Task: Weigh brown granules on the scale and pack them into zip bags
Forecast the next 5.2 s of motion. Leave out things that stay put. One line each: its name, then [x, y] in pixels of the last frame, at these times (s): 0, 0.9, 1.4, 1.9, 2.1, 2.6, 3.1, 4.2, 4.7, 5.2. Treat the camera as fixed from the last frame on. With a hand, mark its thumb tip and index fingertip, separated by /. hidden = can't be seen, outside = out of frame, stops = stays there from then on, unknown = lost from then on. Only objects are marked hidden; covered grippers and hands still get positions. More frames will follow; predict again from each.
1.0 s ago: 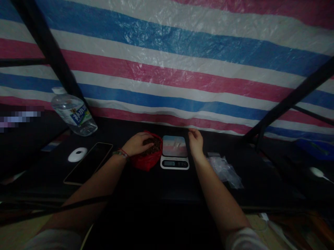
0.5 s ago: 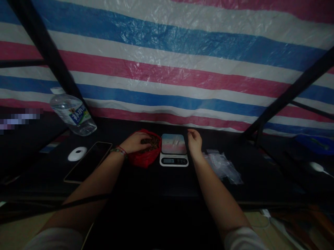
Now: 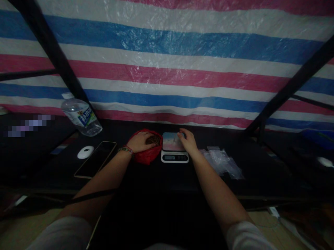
small clear cup: [178, 140] [172, 139] [155, 134] [154, 139] [153, 140] [152, 140] [153, 139] [153, 137] [156, 138] [153, 142]
left hand: [156, 144]/[156, 137] [148, 133]/[151, 135] [143, 145]/[144, 136] [145, 145]/[148, 140] [146, 143]/[149, 139] [146, 142]/[149, 138] [148, 140]/[151, 137] [148, 136]/[149, 135] [146, 147]/[149, 140] [148, 146]/[149, 145]
right hand: [179, 134]/[179, 130] [169, 143]/[169, 131] [155, 136]/[152, 133] [155, 142]/[150, 139] [154, 143]/[150, 140] [154, 141]/[149, 139] [153, 142]/[149, 138] [148, 142]/[148, 134] [157, 141]/[153, 137] [155, 144]/[153, 144]

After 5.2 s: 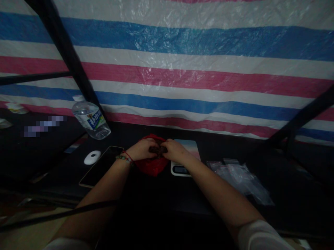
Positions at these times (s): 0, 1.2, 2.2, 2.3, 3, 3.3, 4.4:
small clear cup: [163, 149] [163, 143] [164, 142] [164, 142] [163, 142] [164, 141] [188, 146]
left hand: [157, 155]/[159, 153] [156, 141]/[159, 137] [155, 138]/[158, 134] [156, 140]/[159, 137] [157, 142]/[160, 138] [153, 138]/[157, 133] [161, 151]/[162, 141]
right hand: [164, 152]/[162, 152] [159, 149]/[160, 141] [159, 147]/[160, 140] [159, 147]/[160, 139] [159, 147]/[160, 140] [159, 146]/[160, 140] [198, 138]/[198, 134]

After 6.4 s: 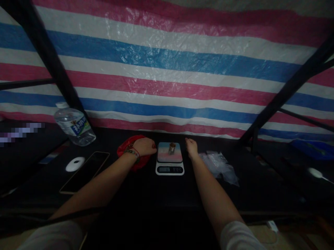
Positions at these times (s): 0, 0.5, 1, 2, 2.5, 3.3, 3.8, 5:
red plastic bag of brown granules: [134, 154] [143, 153] [143, 153] [146, 152] [141, 151] stops
left hand: [155, 150]/[152, 152] [148, 142]/[144, 147] [146, 140]/[142, 145] [143, 139]/[142, 141] [149, 148]/[146, 140] [147, 149]/[144, 142] [141, 150]/[145, 149] [169, 155]/[169, 146]

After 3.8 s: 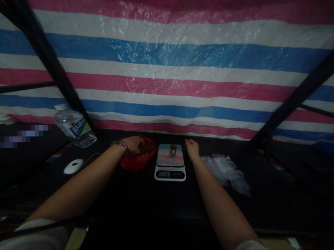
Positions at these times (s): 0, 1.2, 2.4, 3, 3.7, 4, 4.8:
left hand: [139, 152]/[144, 151] [169, 158]/[169, 148] [145, 151]/[147, 147] [141, 147]/[144, 147] [165, 160]/[166, 156] [163, 157]/[165, 157] [139, 147]/[139, 146]

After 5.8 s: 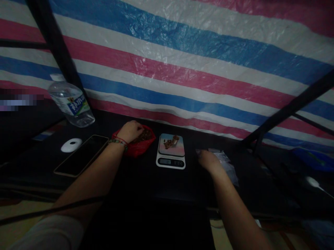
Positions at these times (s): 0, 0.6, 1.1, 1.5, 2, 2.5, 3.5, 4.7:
small clear zip bag: hidden [211, 148] [163, 130] [161, 137] [161, 141] [160, 134] [160, 143] [166, 141]
left hand: [144, 130]/[143, 130] [155, 132]/[154, 133] [161, 137]/[159, 121] [165, 143]/[167, 128] [160, 146]/[168, 134] [154, 138]/[160, 127] [161, 153]/[167, 136] [168, 148]/[167, 136]
right hand: [202, 159]/[200, 157] [213, 144]/[212, 146] [171, 131]/[169, 132] [165, 140]/[161, 141] [164, 142]/[160, 140] [165, 141]/[163, 135] [160, 146]/[159, 142] [173, 143]/[173, 133]

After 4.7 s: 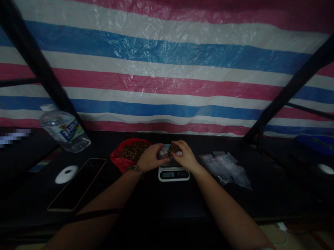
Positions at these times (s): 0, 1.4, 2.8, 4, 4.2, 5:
left hand: [169, 160]/[166, 147] [164, 151]/[161, 144] [167, 156]/[167, 152] [164, 156]/[163, 152] [165, 156]/[165, 152] [168, 153]/[165, 150]
right hand: [173, 153]/[171, 142] [174, 151]/[172, 141] [177, 155]/[173, 150] [178, 150]/[174, 144] [177, 150]/[171, 145] [173, 156]/[169, 150]

